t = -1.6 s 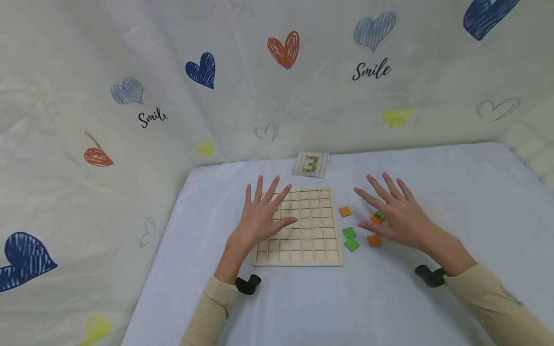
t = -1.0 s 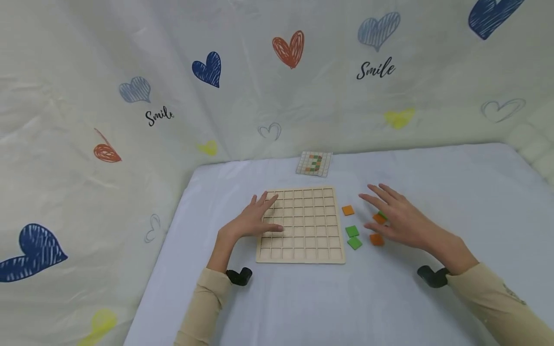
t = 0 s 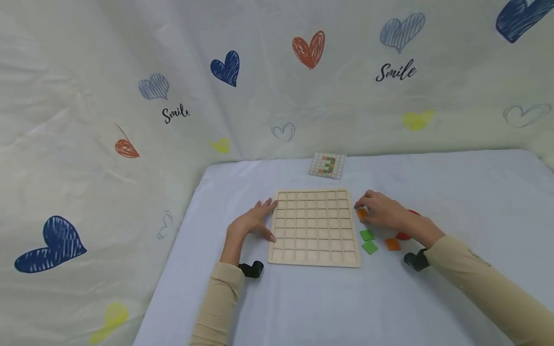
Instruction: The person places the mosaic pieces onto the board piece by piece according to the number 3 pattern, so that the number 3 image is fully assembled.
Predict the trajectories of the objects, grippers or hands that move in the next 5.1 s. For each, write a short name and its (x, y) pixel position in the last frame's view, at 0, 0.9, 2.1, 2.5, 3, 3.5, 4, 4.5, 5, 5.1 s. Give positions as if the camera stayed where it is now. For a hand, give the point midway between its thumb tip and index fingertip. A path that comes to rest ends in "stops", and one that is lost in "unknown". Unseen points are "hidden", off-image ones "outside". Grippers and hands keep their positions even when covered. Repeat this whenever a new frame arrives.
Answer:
orange square tile: (362, 213) (354, 211) (312, 202) (305, 202) stops
right hand: (367, 216) (362, 211) (320, 201) (314, 203) (309, 205) (309, 204) (321, 201) (352, 211) (372, 233) (373, 237)

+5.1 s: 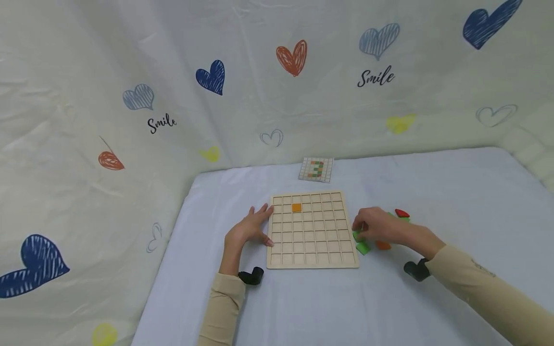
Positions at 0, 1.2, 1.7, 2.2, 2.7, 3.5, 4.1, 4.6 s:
green square tile: (357, 235) (348, 222) (333, 212) (319, 207) (311, 205) (307, 207) stops
right hand: (363, 237) (358, 221) (341, 213) (329, 207) (320, 205) (316, 208) (320, 206) (341, 208)

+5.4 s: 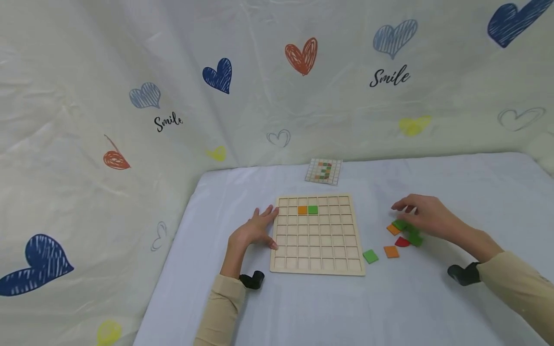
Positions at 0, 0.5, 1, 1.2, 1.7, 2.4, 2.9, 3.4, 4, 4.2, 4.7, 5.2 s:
red quarter-circle tile: (412, 218) (411, 217) (410, 216) (408, 216) (390, 211) (358, 208) (341, 207) (326, 209) stops
right hand: (403, 215) (418, 221) (418, 219) (415, 218) (396, 213) (363, 208) (346, 206) (331, 207) (329, 207) (329, 207) (339, 208) (361, 219)

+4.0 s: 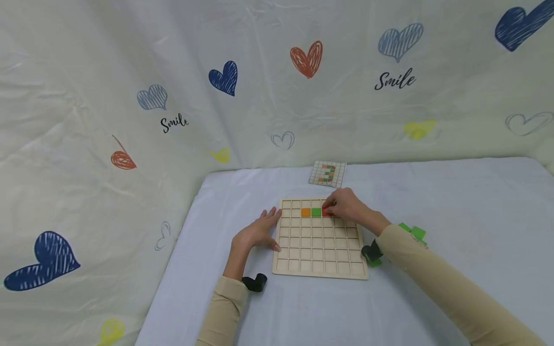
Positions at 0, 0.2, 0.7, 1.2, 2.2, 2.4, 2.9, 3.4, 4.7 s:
green square tile: (374, 262) (374, 262) (374, 262) (374, 262) (374, 262) (373, 261) (373, 252) (362, 234) (329, 221)
right hand: (332, 210) (333, 210) (342, 211) (364, 223) (382, 265) (382, 265) (380, 256) (368, 233) (338, 221)

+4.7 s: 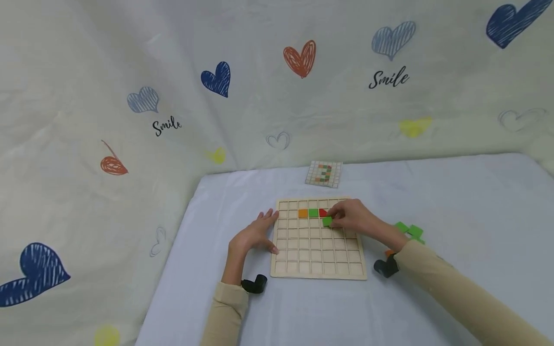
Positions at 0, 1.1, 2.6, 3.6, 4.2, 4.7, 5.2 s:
orange square tile: (389, 254) (389, 254) (389, 254) (392, 252) (383, 246) (361, 242) (345, 233)
right hand: (336, 221) (338, 222) (377, 241) (395, 255) (387, 246) (369, 243) (353, 236)

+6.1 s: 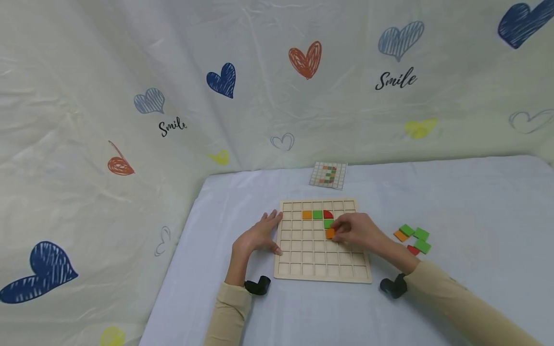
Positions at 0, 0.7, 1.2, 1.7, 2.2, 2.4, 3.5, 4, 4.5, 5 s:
right hand: (340, 236) (339, 237) (342, 235) (360, 237) (381, 237) (391, 236) (405, 238) (407, 236) (418, 231) (413, 227)

